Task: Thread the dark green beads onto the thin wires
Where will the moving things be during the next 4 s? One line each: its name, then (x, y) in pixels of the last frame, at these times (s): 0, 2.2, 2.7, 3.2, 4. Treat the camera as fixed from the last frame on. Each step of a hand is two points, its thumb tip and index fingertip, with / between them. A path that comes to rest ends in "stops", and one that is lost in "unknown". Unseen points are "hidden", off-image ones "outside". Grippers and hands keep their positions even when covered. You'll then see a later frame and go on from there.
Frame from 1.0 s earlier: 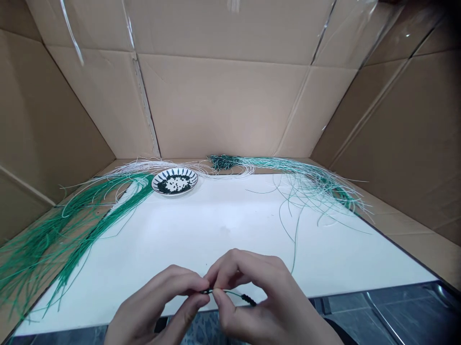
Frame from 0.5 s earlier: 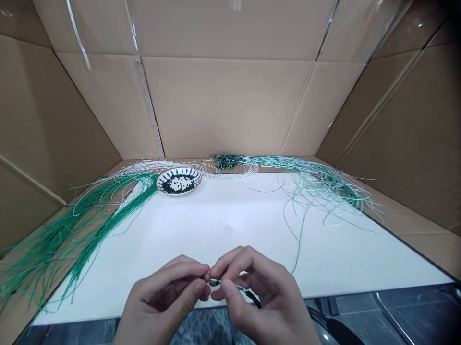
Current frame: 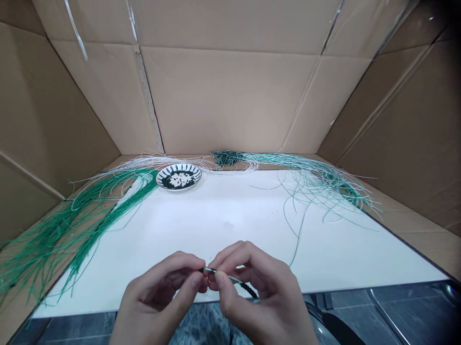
thin green wire strung with dark green beads: (246, 287) (239, 284) (237, 268) (220, 243) (256, 250)
right hand: (217, 279)/(217, 283) (208, 283)/(201, 267) (218, 289)/(218, 242) (265, 255)/(253, 240) (273, 242)/(269, 251)

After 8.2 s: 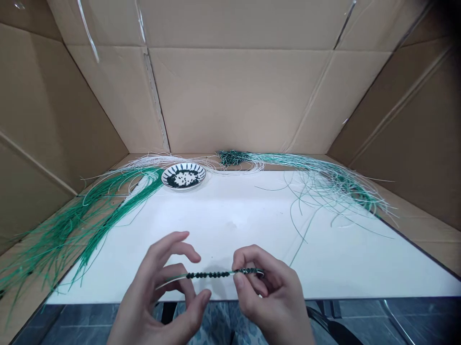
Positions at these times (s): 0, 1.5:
left hand: (200, 278)/(183, 234) (218, 323)/(219, 285)

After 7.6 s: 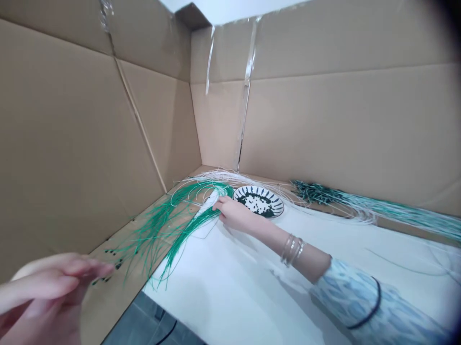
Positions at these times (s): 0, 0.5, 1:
thin bent green wire: (205, 237) (205, 237) (217, 237)
right hand: (213, 221)/(211, 214) (207, 217)/(206, 214) (223, 232)/(220, 229)

